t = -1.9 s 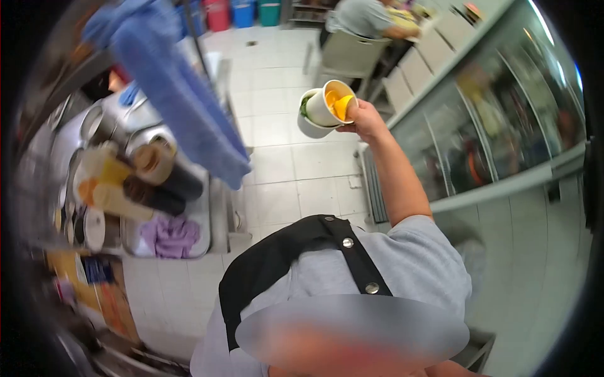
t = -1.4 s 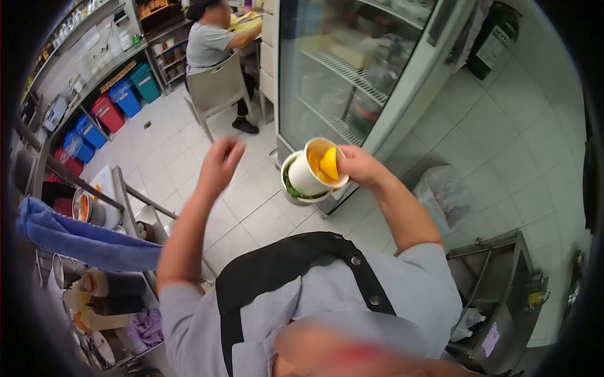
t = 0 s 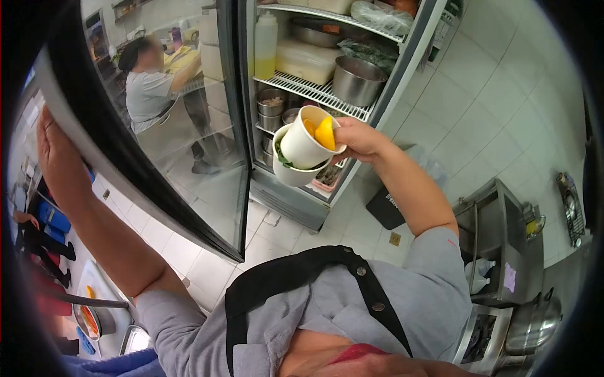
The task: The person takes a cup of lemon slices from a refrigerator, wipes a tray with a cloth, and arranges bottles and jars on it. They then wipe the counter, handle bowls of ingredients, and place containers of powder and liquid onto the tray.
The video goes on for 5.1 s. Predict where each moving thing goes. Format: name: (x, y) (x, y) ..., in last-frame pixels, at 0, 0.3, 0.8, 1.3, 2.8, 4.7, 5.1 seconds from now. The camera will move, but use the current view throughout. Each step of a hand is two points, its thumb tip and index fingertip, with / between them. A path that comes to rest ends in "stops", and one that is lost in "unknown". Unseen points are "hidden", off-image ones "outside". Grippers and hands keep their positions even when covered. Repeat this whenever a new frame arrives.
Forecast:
stacked paper cups with citrus slices and herbs: (306, 146) (289, 175) (312, 150) (285, 123) (301, 42) hidden hidden
glass refrigerator door: (156, 127) (163, 110) (209, 37) stops
clear plastic bag of food: (379, 16) (379, 16) (379, 16) (379, 16) (370, 9) hidden (366, 20)
left hand: (50, 114)/(57, 97) (125, 147)/(88, 134) (317, 180)/(294, 124) (290, 144)/(267, 102) (303, 59)/(291, 30) unknown
right hand: (326, 139)/(313, 134) (308, 168)/(294, 166) (329, 142)/(318, 140) (326, 115)/(320, 100) (379, 21)/(376, 12) unknown

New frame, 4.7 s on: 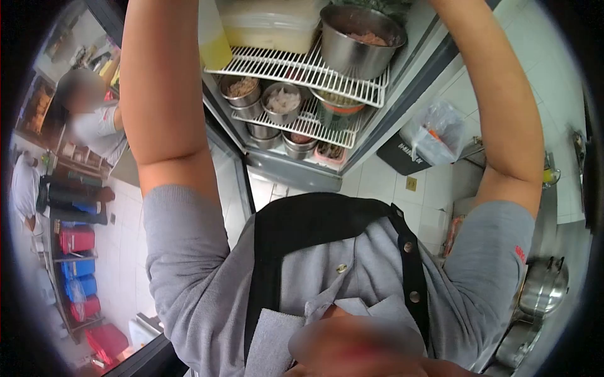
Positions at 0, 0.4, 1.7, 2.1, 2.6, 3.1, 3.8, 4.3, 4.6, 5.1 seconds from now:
glass refrigerator door: (94, 217) (94, 217) (94, 217) (94, 217) (94, 217) (94, 217) (270, 290) outside stops

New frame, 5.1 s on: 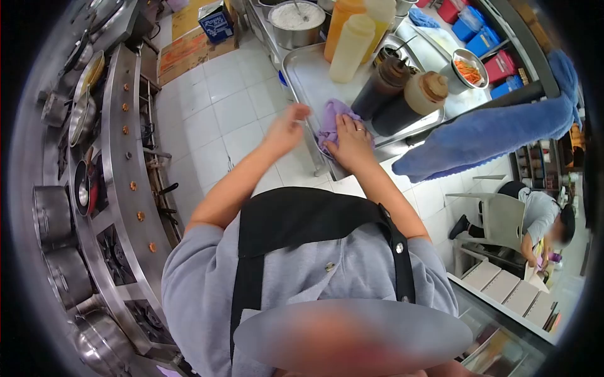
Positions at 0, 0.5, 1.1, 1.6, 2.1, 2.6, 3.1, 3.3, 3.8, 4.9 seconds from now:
purple cloth: (335, 123) (312, 50) (320, 89) (405, 196) (345, 148) (386, 138) (323, 134) (375, 75) (332, 132) (383, 136)
dark brown squeeze bottle: (380, 87) (380, 87) (380, 87) (380, 87) (380, 87) (381, 81) (303, 67) (311, 52) (325, 48) (326, 36)
large squeeze bottle of dark sauce with tan cap: (411, 103) (411, 103) (411, 103) (411, 103) (411, 103) (411, 103) (411, 103) (411, 103) (411, 103) (394, 83)
left hand: (297, 127)/(306, 108) (277, 73)/(279, 70) (288, 67)/(291, 61) (288, 68)/(290, 60) (290, 65)/(286, 51) (392, 87)/(388, 46) (307, 80)/(301, 26) (320, 63)/(309, 21) (335, 55)/(324, 20) (408, 96)/(405, 27)
right hand: (337, 137)/(340, 117) (308, 58)/(314, 51) (300, 80)/(297, 77) (357, 163)/(359, 167) (336, 149)/(337, 139) (390, 141)/(405, 129) (333, 88)/(335, 99) (366, 70)/(380, 71) (325, 130)/(318, 121) (400, 138)/(395, 125)

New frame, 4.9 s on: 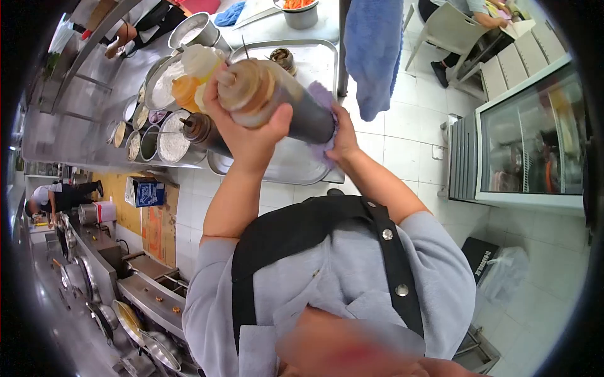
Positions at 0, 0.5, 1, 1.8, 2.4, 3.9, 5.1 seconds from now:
purple cloth: (323, 118) (296, 87) (317, 80) (337, 192) (372, 175) (317, 171) (240, 162)
dark brown squeeze bottle: (208, 134) (208, 134) (208, 134) (208, 134) (208, 134) (269, 94) (256, 101)
large squeeze bottle of dark sauce with tan cap: (276, 102) (247, 136) (257, 121) (255, 119) (316, 71) (307, 86) (307, 86)
orange squeeze bottle: (186, 92) (186, 92) (186, 92) (186, 92) (186, 92) (186, 92) (198, 125)
pale cream squeeze bottle: (204, 97) (204, 97) (204, 97) (204, 97) (204, 97) (204, 97) (225, 126)
left hand: (293, 107)/(221, 69) (266, 143)/(209, 121) (272, 123)/(225, 101) (273, 118)/(226, 91) (333, 72)/(291, 42) (291, 107)/(247, 90) (206, 120)/(182, 99)
right hand: (333, 106)/(318, 103) (292, 77)/(302, 78) (311, 95)/(315, 82) (320, 189)/(322, 188) (370, 168)/(369, 166) (317, 178)/(324, 170) (230, 141)/(245, 112)

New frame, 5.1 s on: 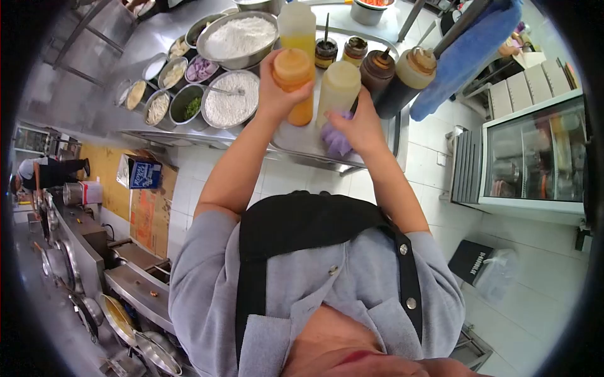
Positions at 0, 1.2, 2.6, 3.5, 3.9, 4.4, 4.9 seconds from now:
purple cloth: (337, 135) (376, 171) (277, 119) (302, 160) (319, 74) (294, 114) (351, 166)
orange squeeze bottle: (295, 85) (343, 143) (394, 120) stops
pale cream squeeze bottle: (338, 92) (335, 92) (335, 92) (311, 99) (225, 126) (219, 108) (309, 71)
left hand: (311, 82)/(280, 51) (350, 177)/(340, 113) (277, 151)/(259, 120) (331, 116)/(304, 67) (243, 142)/(218, 96) (239, 124)/(210, 84) (330, 76)/(298, 45)
right hand: (331, 111)/(351, 86) (392, 158)/(380, 161) (282, 135)/(283, 133) (329, 116)/(314, 113) (316, 79)/(325, 77) (287, 132)/(284, 127) (360, 172)/(359, 171)

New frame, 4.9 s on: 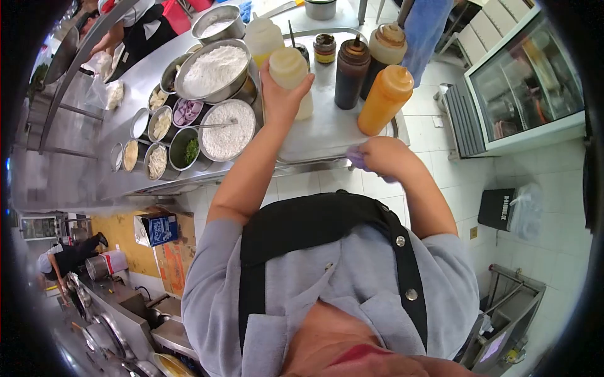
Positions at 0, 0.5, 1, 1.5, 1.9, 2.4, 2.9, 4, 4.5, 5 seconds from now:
purple cloth: (361, 156) (402, 152) (389, 150) (379, 154) (367, 154) (359, 154) (343, 144) (352, 140) (388, 126) (393, 149)
orange squeeze bottle: (385, 100) (385, 100) (375, 99) (359, 102) (348, 103) (342, 100) (327, 82) (305, 79) stops
pale cream squeeze bottle: (292, 80) (296, 71) (300, 73) (313, 65) (310, 67) (310, 68) (284, 84) (272, 87) stops
rectangular metal tray: (332, 102) (332, 102) (332, 102) (332, 102) (332, 102) (332, 102) (332, 102) (332, 102) (328, 107) (328, 130)
left hand: (313, 79)/(272, 60) (321, 68)/(279, 53) (324, 70)/(284, 54) (334, 65)/(298, 45) (326, 67)/(293, 47) (327, 68)/(293, 48) (300, 83)/(260, 64) (294, 111)/(261, 97) (322, 152)/(331, 156) (327, 178)/(334, 176)
right hand: (370, 159)/(369, 159) (391, 140)/(397, 123) (370, 130)/(373, 109) (357, 134)/(363, 113) (344, 136)/(352, 114) (335, 131)/(347, 108) (318, 114)/(341, 104) (347, 110)/(355, 107) (388, 111)/(392, 109) (393, 136)/(398, 134)

